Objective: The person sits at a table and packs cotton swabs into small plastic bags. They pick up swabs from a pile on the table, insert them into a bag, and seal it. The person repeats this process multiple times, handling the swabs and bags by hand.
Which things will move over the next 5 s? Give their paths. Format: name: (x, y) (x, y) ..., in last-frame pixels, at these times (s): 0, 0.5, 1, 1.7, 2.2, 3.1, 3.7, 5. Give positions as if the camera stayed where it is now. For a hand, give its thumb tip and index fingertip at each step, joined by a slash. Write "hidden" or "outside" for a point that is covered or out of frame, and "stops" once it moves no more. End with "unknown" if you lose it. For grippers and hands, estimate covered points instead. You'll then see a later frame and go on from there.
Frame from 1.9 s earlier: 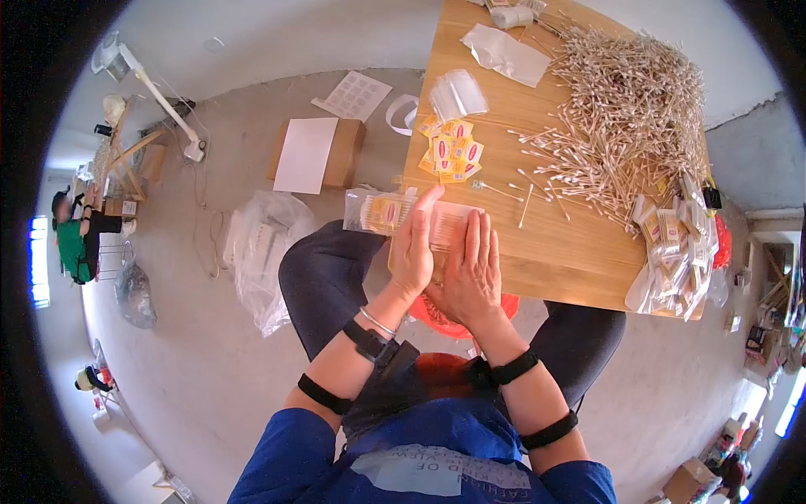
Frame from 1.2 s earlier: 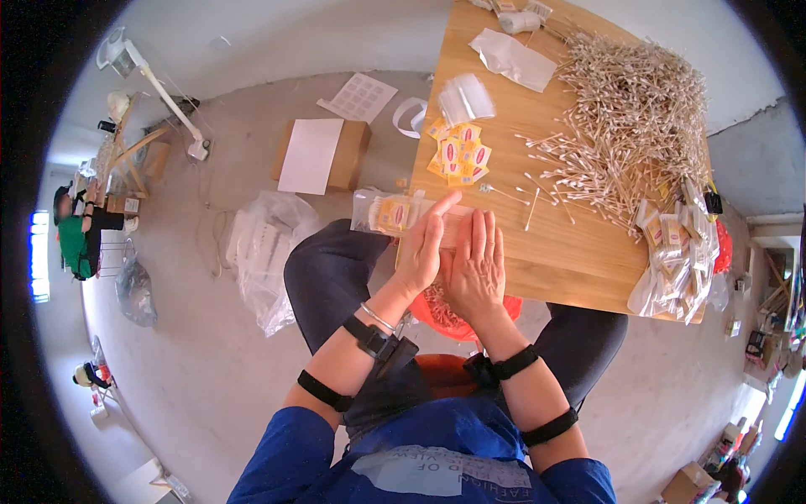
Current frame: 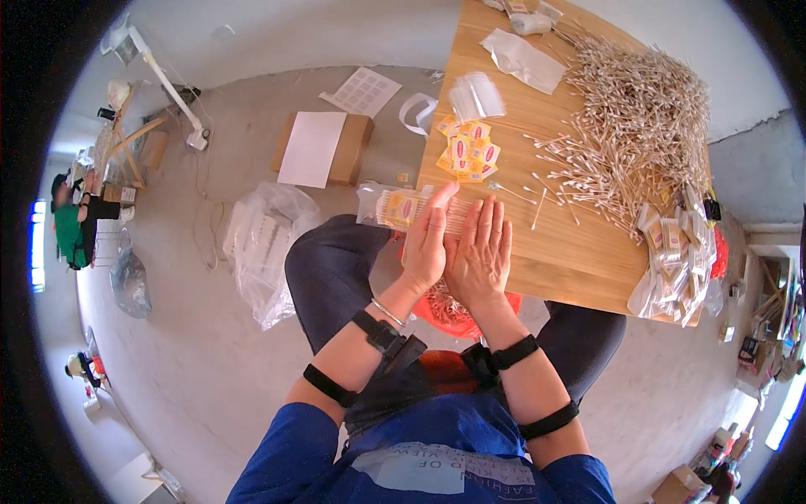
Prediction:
clear plastic bag with yellow label: (390, 208) (390, 208) (390, 208) (390, 208) (411, 208) (415, 212) (413, 211) (409, 208)
flat bundle of cotton swabs: (456, 218) (454, 218) (451, 220) (448, 217) (433, 214) (418, 212) (414, 211) (412, 209)
left hand: (435, 206)/(450, 185) (438, 206)/(449, 182) (434, 203)/(452, 185) (432, 202)/(447, 183) (395, 190)/(391, 164) (395, 191)/(398, 172) (366, 186)/(395, 168) (397, 191)/(386, 168)
right hand: (448, 238)/(479, 203) (447, 244)/(472, 207) (445, 244)/(470, 206) (443, 243)/(469, 206) (439, 246)/(471, 205) (412, 241)/(443, 195) (456, 196)/(468, 161) (508, 202)/(522, 180)

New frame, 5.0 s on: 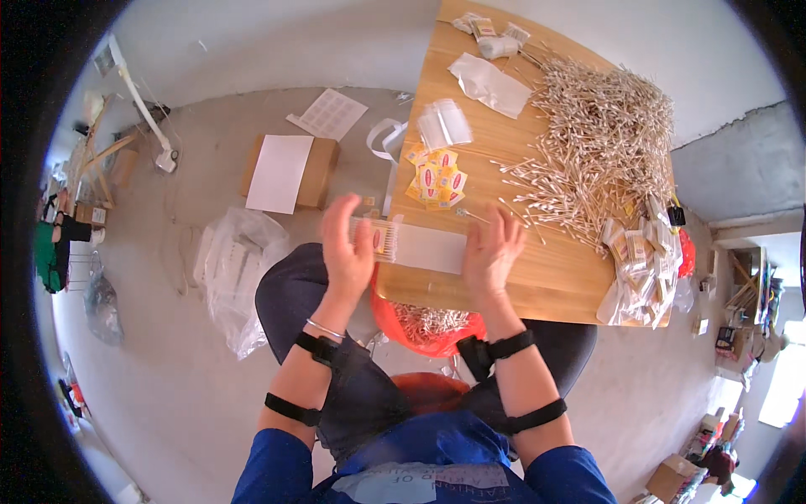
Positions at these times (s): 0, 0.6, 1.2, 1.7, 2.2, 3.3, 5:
small bunch of cotton swabs: hidden hidden hidden (487, 237) (479, 247) (468, 256) (474, 262)
left hand: (366, 222)/(354, 199) (446, 263)/(451, 240) (455, 271)/(459, 252) (456, 271)/(458, 241) (460, 269)/(459, 223) (448, 270)/(460, 260) (452, 275)/(455, 264)
right hand: (474, 227)/(487, 205) (466, 279)/(467, 266) (539, 235)/(544, 222) (497, 241)/(499, 229) (498, 254)/(503, 234) (485, 271)/(479, 238) (482, 278)/(486, 268)

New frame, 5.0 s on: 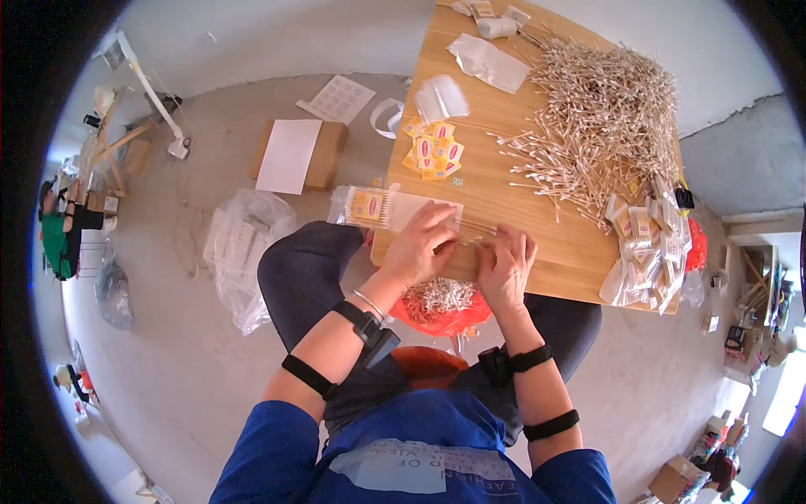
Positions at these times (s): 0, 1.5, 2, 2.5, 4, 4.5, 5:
small bunch of cotton swabs: (474, 234) (469, 232) (467, 232) (447, 226) (447, 223) (446, 224) (457, 226)
left hand: (451, 246)/(454, 235) (456, 245)/(458, 233) (449, 231)/(451, 208) (427, 217)/(433, 189) (430, 219)/(434, 193) (428, 218)/(432, 189) (439, 221)/(440, 189)
right hand: (482, 251)/(486, 241) (492, 224)/(489, 216) (489, 236)/(485, 215) (450, 244)/(466, 203) (465, 232)/(468, 220) (466, 226)/(467, 205) (483, 212)/(483, 190)

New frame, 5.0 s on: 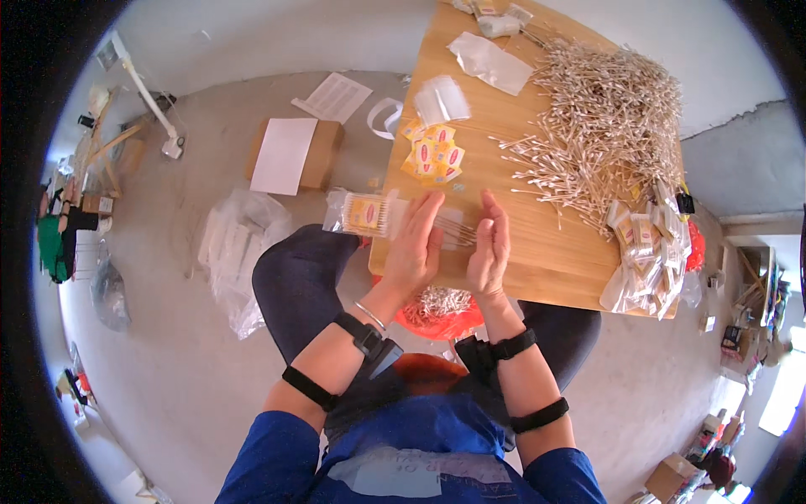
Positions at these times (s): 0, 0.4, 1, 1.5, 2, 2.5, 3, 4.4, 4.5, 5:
left hand: (438, 227)/(440, 195) (451, 238)/(452, 222) (452, 240)/(453, 226) (453, 240)/(453, 225) (453, 239)/(454, 226) (453, 240)/(451, 226) (455, 239)/(453, 228) (434, 231)/(433, 198) (430, 230)/(429, 198) (441, 233)/(443, 211)
right hand: (484, 219)/(483, 195) (541, 196)/(558, 173) (486, 221)/(506, 189) (510, 225)/(513, 199) (527, 216)/(534, 193) (478, 222)/(477, 203) (516, 193)/(518, 183) (473, 228)/(470, 220) stops

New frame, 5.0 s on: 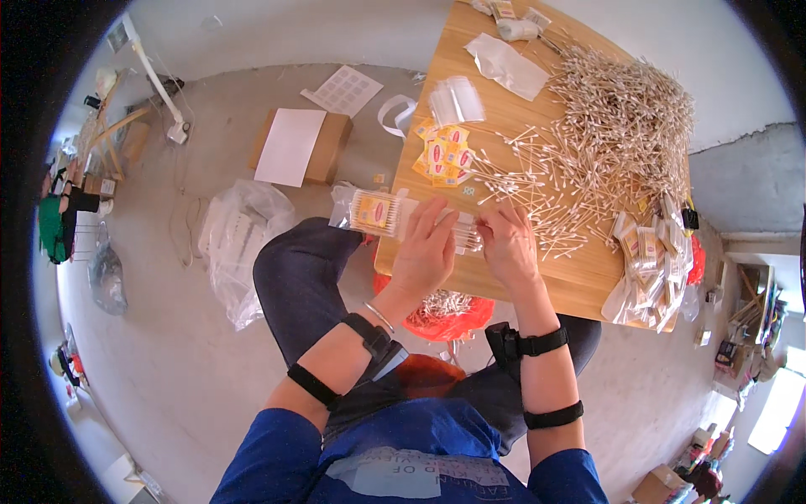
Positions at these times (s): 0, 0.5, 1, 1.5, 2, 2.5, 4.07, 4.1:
left hand: (449, 235)/(452, 213) (450, 236)/(451, 220) (448, 233)/(451, 215) (436, 224)/(440, 200) (436, 228)/(440, 202) (432, 229)/(439, 201) (471, 252)/(462, 227) (471, 251)/(463, 227)
right hand: (482, 228)/(480, 221) (488, 242)/(471, 221) (478, 320)/(477, 308) (489, 249)/(485, 237) (468, 227)/(471, 222) (484, 233)/(487, 229) (498, 215)/(504, 211) (499, 212)/(505, 210)

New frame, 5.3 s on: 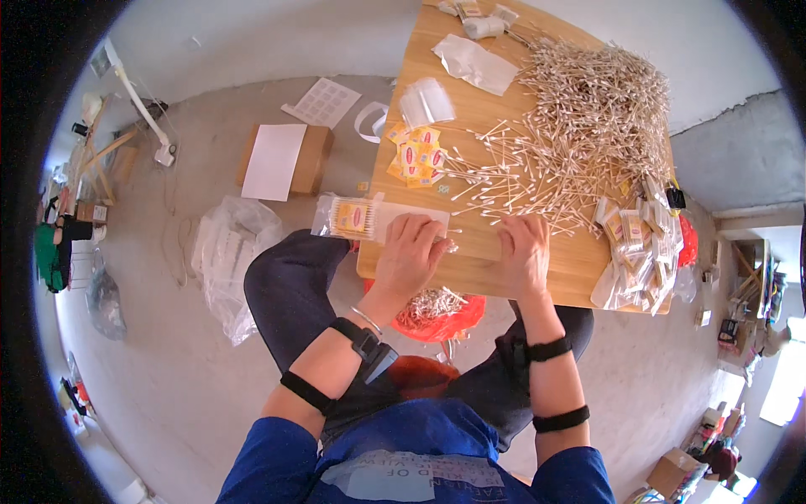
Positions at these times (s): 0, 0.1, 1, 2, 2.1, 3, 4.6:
left hand: (445, 244)/(440, 228) (445, 244)/(440, 228) (440, 241)/(434, 222) (431, 232)/(422, 207) (430, 232)/(423, 208) (427, 228)/(422, 202) (410, 229)/(407, 194)
right hand: (502, 234)/(503, 223) (506, 222)/(509, 210) (474, 214)/(476, 208) (469, 245)/(472, 245) (463, 248)/(466, 250) (461, 216)/(462, 210) (463, 225)/(457, 214)

